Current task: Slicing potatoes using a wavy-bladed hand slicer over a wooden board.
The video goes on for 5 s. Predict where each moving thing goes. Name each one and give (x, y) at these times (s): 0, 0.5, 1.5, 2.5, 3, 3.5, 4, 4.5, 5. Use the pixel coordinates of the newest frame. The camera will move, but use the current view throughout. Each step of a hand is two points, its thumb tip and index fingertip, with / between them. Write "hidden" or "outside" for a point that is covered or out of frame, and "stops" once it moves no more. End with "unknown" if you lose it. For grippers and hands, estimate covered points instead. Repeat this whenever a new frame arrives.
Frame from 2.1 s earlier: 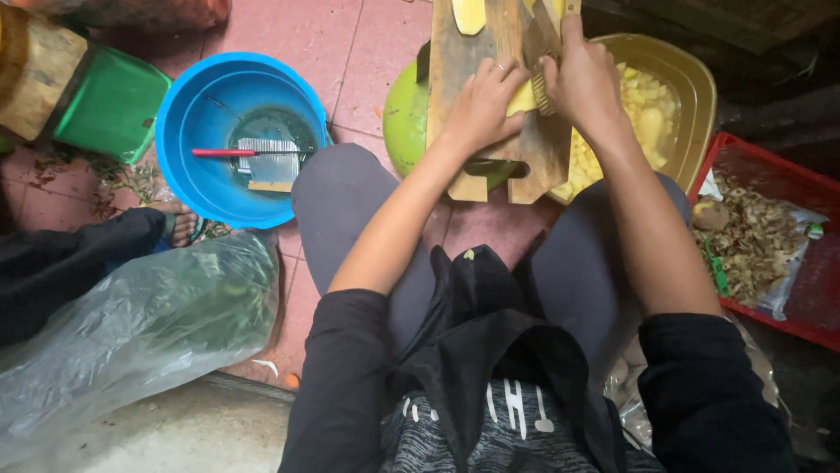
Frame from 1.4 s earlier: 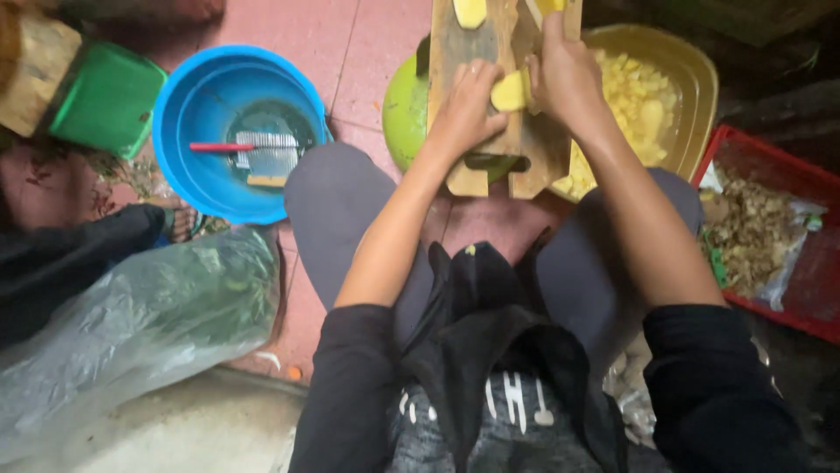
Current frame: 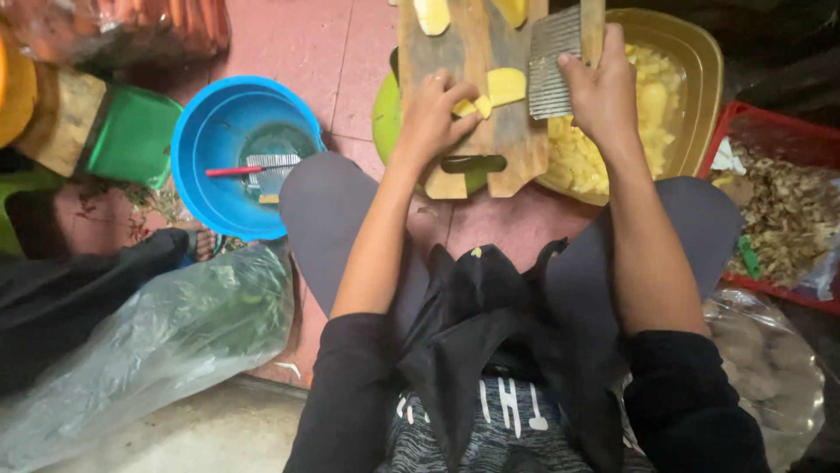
wavy-bladed slicer with wooden handle: (562, 59) (689, 57) (503, 74) (532, 76) (555, 60) (496, 72) (497, 57) (562, 36) (639, 11)
peeled potato piece: (470, 105) (473, 119) (477, 114) (480, 106) (475, 106) (473, 114) (484, 117) hidden hidden
left hand: (479, 120)/(474, 96) (506, 112)/(509, 63) (480, 125)/(474, 106) (483, 123)/(479, 99) (477, 114)/(479, 94) (474, 123)/(468, 109) (489, 124)/(486, 105) (536, 23)/outside (436, 34)/outside
right hand: (568, 59)/(586, 43) (732, 29)/(726, 41) (506, 71)/(528, 45) (538, 68)/(561, 45) (558, 55)/(577, 36) (499, 69)/(520, 44) (500, 74)/(519, 41) unknown

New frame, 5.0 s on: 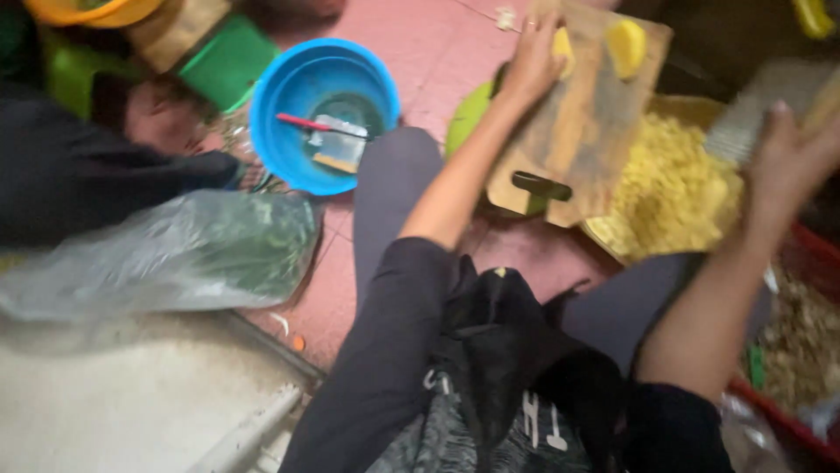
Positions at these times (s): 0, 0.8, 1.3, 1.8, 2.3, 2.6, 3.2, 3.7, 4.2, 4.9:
wavy-bladed slicer with wooden handle: (764, 108) (600, 74) (591, 67) (597, 63) (584, 66) (653, 84) (654, 101) (592, 72) (585, 74) (570, 70)
pale oval peeled potato piece: (562, 50) (566, 117) (568, 98) (564, 104) (564, 98) (575, 107) (580, 120) (563, 121) (557, 125) (549, 123)
left hand: (558, 62)/(558, 20) (564, 133)/(571, 108) (565, 121)/(565, 108) (562, 118)/(563, 114) (561, 119)/(564, 111) (585, 123)/(568, 94) (566, 138)/(575, 99) (565, 134)/(569, 111) (556, 138)/(565, 115) (548, 136)/(556, 111)
right hand: (780, 119)/(839, 99) (599, 85)/(627, 67) (592, 94)/(609, 78) (596, 81)/(623, 64) (585, 85)/(605, 69) (673, 73)/(692, 62) (662, 94)/(700, 66) (585, 96)/(605, 81) (582, 90)/(606, 72) (570, 92)/(593, 72)

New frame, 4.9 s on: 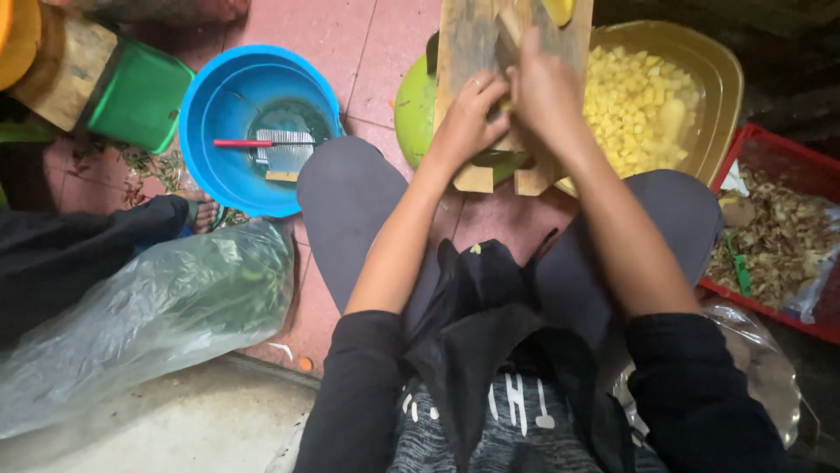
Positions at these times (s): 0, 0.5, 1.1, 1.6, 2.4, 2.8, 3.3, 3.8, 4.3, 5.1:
wavy-bladed slicer with wooden handle: (509, 39) (650, 21) (815, 33) (774, 25) (541, 28) (524, 9) (524, 12) (539, 17) (514, 5) (628, 8)
yellow potato wedge: (558, 9) (558, 9) outside outside (515, 72) (512, 64) (509, 65) (514, 69) (513, 71) (507, 60)
left hand: (504, 115)/(506, 87) (587, 89)/(588, 63) (544, 18)/outside outside (509, 91)/(502, 58) (514, 83)/(511, 52) (506, 80)/(501, 64) (510, 82)/(507, 68) (505, 75)/(506, 62) (531, 68)/(484, 34)
right hand: (515, 63)/(534, 36) (636, 57)/(663, 33) (812, 40)/outside (779, 29)/(812, 19) (543, 29)/(571, 8) (526, 31)/(548, 5) (523, 43)/(542, 20) (536, 28)/(560, 3) (518, 28)/(538, 4) (630, 7)/outside

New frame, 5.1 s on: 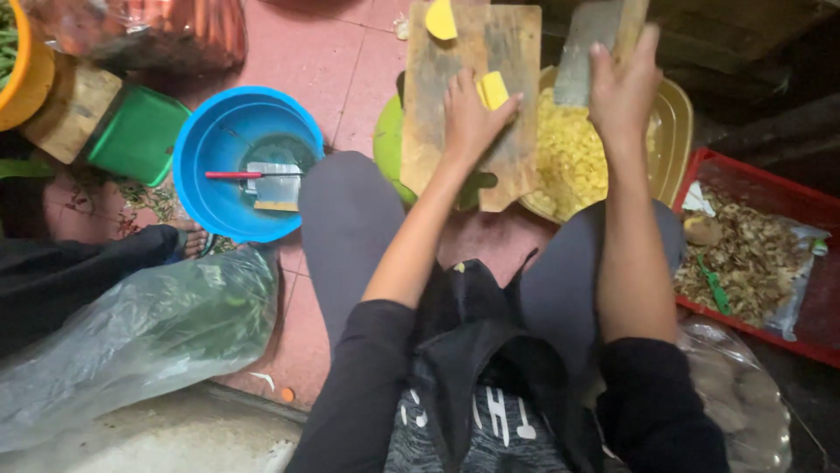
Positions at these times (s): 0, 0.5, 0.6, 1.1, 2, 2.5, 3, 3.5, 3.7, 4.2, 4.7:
wavy-bladed slicer with wooden handle: (597, 46) (575, 73) (557, 62) (510, 58) (523, 79) (501, 56) (565, 73) (516, 90) (484, 87) (498, 75) (567, 65)
yellow potato wedge: (492, 91) (508, 109) (512, 106) (506, 107) (509, 107) (497, 116) (494, 116) (486, 128) (481, 129) (485, 126) hidden
yellow potato wedge: (441, 18) (441, 18) (441, 18) (441, 18) (441, 18) (441, 18) (441, 18) (441, 18) (441, 18) (441, 18) (474, 2)
left hand: (514, 98)/(471, 69) (505, 129)/(499, 77) (507, 125)/(504, 85) (510, 122)/(503, 89) (494, 124)/(491, 100) (499, 126)/(493, 102) (498, 122)/(494, 96) (485, 141)/(476, 117) (483, 139)/(477, 122) (478, 137)/(474, 120) (466, 13)/outside
right hand: (598, 45)/(619, 37) (574, 78)/(595, 61) (556, 68)/(581, 52) (519, 78)/(531, 60) (525, 76)/(544, 53) (508, 79)/(522, 61) (564, 74)/(581, 66) (517, 91)/(535, 74) (490, 99)/(509, 78) (499, 95)/(509, 71) (563, 74)/(586, 60)

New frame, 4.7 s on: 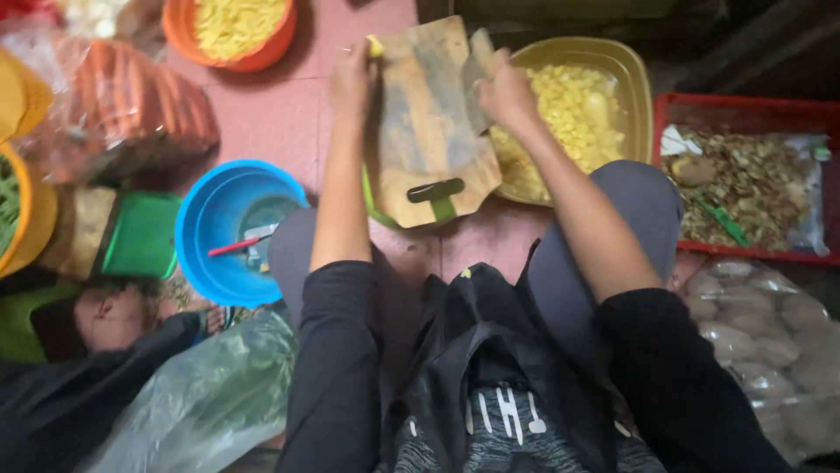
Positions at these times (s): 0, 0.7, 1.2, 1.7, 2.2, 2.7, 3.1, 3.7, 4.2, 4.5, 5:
wavy-bladed slicer with wooden handle: (479, 72) (454, 91) (410, 94) (447, 86) (499, 54) (513, 81) (468, 87) (454, 96) (427, 81) (438, 94) (422, 88)
yellow potato wedge: (375, 47) (433, 132) (414, 142) (373, 163) (373, 163) (437, 131) (452, 129) (441, 127) (431, 137) (428, 128) (428, 138)
left hand: (374, 58)/(368, 42) (421, 136)/(420, 129) (424, 132)/(422, 126) (297, 284)/(273, 256) (353, 186)/(319, 158) (446, 138)/(417, 114) (450, 145)/(445, 116) (441, 140)/(437, 118) (441, 144)/(434, 122) (433, 142)/(426, 123) (438, 142)/(430, 115)
right hand: (478, 81)/(495, 62) (456, 86)/(472, 65) (424, 115)/(431, 94) (447, 65)/(456, 66) (504, 58)/(518, 42) (514, 79)/(524, 70) (472, 81)/(488, 64) (458, 95)/(466, 79) (437, 102)/(445, 82) (445, 93)/(456, 74) (431, 101)/(439, 82)

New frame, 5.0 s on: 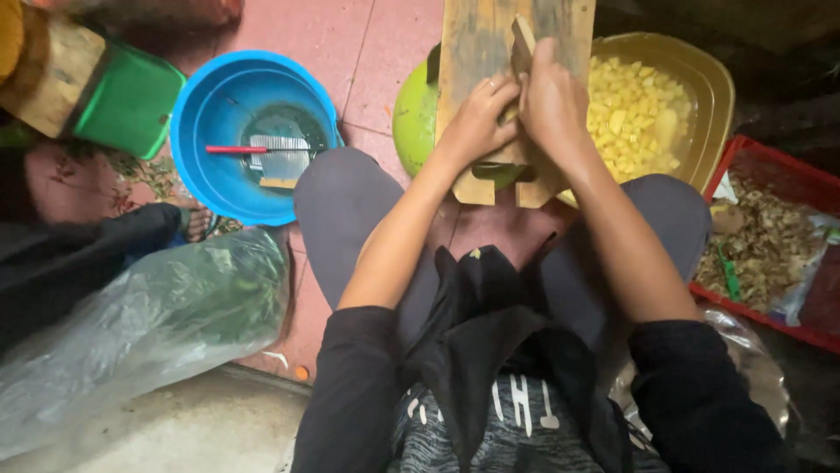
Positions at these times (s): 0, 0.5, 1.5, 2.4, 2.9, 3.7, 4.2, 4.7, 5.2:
wavy-bladed slicer with wooden handle: (522, 50) (594, 71) (809, 109) outside outside outside outside outside outside
yellow potato wedge: (509, 113) (534, 95) hidden hidden hidden hidden hidden hidden hidden
left hand: (516, 120)/(521, 87) (508, 111)/(515, 88) (592, 86)/(605, 44) (659, 110)/(677, 79) (657, 180)/(660, 168) (620, 128)/(618, 122) (608, 164)/(601, 152) (632, 111)/(641, 68) (598, 189)/(601, 164)
right hand: (526, 69)/(546, 50) (597, 61)/(622, 47) outside outside unknown

